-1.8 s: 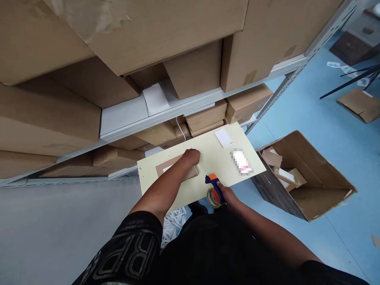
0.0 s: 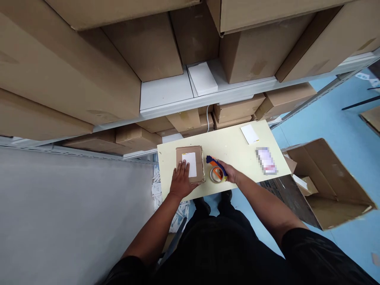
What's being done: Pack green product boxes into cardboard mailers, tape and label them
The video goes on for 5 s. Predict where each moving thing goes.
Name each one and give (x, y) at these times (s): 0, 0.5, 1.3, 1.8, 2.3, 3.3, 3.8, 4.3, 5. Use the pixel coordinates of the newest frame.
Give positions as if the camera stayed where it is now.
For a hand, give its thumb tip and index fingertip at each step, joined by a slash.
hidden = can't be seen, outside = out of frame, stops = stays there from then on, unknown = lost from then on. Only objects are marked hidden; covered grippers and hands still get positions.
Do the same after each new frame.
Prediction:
orange and blue tape dispenser: (217, 169) (222, 176) (223, 172) (226, 178) (223, 167) (221, 171) (228, 191) (222, 174) (232, 196)
small cardboard mailer: (190, 165) (198, 163) (202, 162) (198, 161) (197, 168) (200, 168) (193, 167) (192, 172) (195, 170)
left hand: (199, 183)/(190, 163) (211, 187)/(203, 167) (206, 186)/(198, 168) (206, 178)/(199, 159) (200, 189)/(201, 169) (207, 187)/(195, 168) (207, 181)/(197, 163) (197, 192)/(202, 175) (204, 183)/(203, 167)
right hand: (218, 161)/(214, 168) (226, 170)/(217, 173) (228, 167)/(219, 169) (228, 169)/(222, 174) (225, 158)/(220, 164) (222, 164)/(215, 169) (227, 177)/(222, 184) (222, 164)/(219, 171) (232, 184)/(229, 192)

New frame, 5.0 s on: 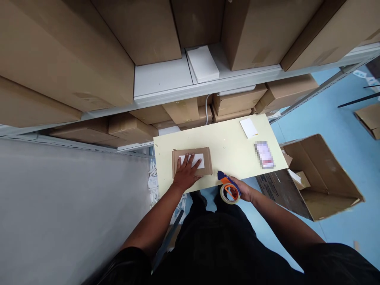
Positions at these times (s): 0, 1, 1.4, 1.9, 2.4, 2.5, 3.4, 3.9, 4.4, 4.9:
orange and blue tape dispenser: (229, 188) (218, 182) (203, 196) (233, 185) (215, 127) (192, 106) (157, 68) stops
small cardboard mailer: (192, 162) (190, 161) (192, 161) (192, 161) (192, 163) (192, 163) (192, 163) (192, 163) (200, 161) (205, 159)
left hand: (201, 175)/(200, 159) (201, 173)/(199, 158) (203, 173)/(201, 158) (202, 174)/(200, 158) (201, 175)/(198, 158) (200, 174)/(197, 158) (169, 168)/(169, 163) (175, 168)/(178, 162) (182, 179)/(182, 170) (195, 144)/(198, 144)
right hand: (229, 176)/(226, 184) (210, 172)/(215, 178) (195, 189)/(200, 186) (230, 175)/(233, 186) (216, 123)/(221, 135) (189, 104)/(205, 113) (208, 151)/(211, 153) (209, 158)/(207, 160) (224, 159)/(217, 159) (231, 161)/(229, 163)

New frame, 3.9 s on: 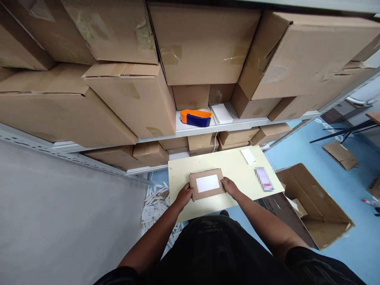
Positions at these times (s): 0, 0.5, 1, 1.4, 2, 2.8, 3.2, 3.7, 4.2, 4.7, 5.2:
small cardboard mailer: (207, 184) (215, 182) stops
white shipping label: (248, 156) (248, 156) (248, 156) (248, 156) (247, 153) (242, 149) (241, 144) (245, 146) (229, 147) (233, 155) (239, 158)
left hand: (193, 188)/(194, 183) (201, 198)/(200, 190) (213, 166)/(215, 166) (252, 159)/(250, 159) (250, 159)/(250, 161) (241, 143)/(240, 146) (236, 144)/(234, 145) (249, 136)/(246, 139) (227, 141)/(227, 146) (239, 150)/(236, 156) (222, 172)/(221, 174)
right hand: (222, 179)/(220, 182) (235, 180)/(228, 181) (240, 182)/(237, 185) (249, 182)/(247, 184) (253, 180)/(251, 182) (249, 152)/(248, 147) (247, 154)/(247, 147) (247, 153)/(248, 146) (247, 154)/(248, 147) (239, 160)/(237, 149) (234, 168)/(233, 169)

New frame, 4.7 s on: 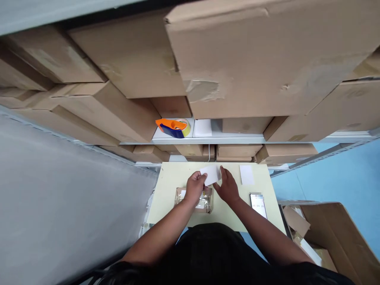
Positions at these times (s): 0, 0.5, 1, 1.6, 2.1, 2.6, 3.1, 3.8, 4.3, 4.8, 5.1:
white shipping label: (210, 174) (206, 182) (184, 191) (194, 193) (187, 197) (182, 207) (180, 203) (179, 202) (175, 206) (182, 207) (192, 202)
label backing paper: hidden hidden hidden hidden hidden (164, 201) (158, 212) hidden hidden hidden hidden
left hand: (208, 173)/(205, 178) (171, 196)/(174, 197) (145, 213)/(153, 214) (161, 213)/(163, 215) (166, 209)/(166, 212) (165, 213)/(165, 215) (145, 216)/(147, 217) (118, 217)/(119, 221) (155, 195)/(163, 208) (168, 207)/(172, 199) (179, 201)/(182, 196)
right hand: (216, 182)/(219, 169) (186, 195)/(189, 195) (156, 210)/(161, 211) (169, 212)/(173, 209) (184, 205)/(194, 195) (176, 207)/(175, 212) (176, 201)/(176, 204) (170, 203)/(171, 206) (171, 212)/(171, 214) (187, 223)/(182, 218) (197, 203)/(202, 200)

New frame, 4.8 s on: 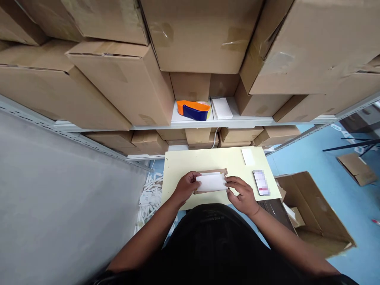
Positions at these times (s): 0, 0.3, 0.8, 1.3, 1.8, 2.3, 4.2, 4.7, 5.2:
small cardboard mailer: (211, 180) (212, 180) (210, 181) (210, 181) (226, 180) (287, 180) (344, 201) hidden hidden
white shipping label: (211, 183) (213, 180) (211, 180) (211, 181) (228, 181) (298, 182) hidden hidden hidden
left hand: (201, 183)/(201, 177) (205, 179)/(206, 175) (202, 177)/(203, 169) (199, 180)/(196, 180) (213, 178)/(211, 172) (289, 173)/(282, 167) (302, 182)/(291, 180) (233, 198)/(228, 194) (169, 234)/(169, 229)
right hand: (229, 190)/(224, 186) (223, 178)/(225, 176) (221, 175)/(217, 171) (226, 174)/(225, 178) (248, 183)/(246, 185) (325, 194)/(312, 192) (335, 192)/(323, 196) (271, 178)/(265, 180) (200, 179)/(200, 180)

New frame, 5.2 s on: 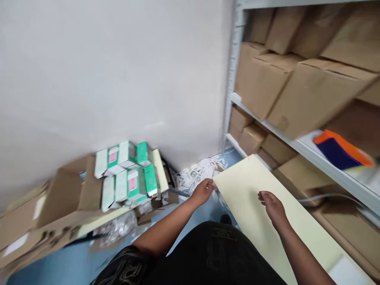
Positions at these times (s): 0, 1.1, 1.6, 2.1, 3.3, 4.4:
green product box: (126, 153) (126, 153) (124, 154) (142, 153) (271, 200) (258, 195)
left hand: (214, 185)/(214, 184) (125, 163)/(119, 160) (121, 159)/(113, 158) (114, 161)/(122, 156) (267, 205)/(262, 184) (260, 193)/(271, 198)
right hand: (261, 191)/(258, 193) (160, 173)/(165, 178) (163, 174)/(168, 178) (163, 170)/(169, 168) (283, 207)/(268, 206) (257, 208)/(273, 197)

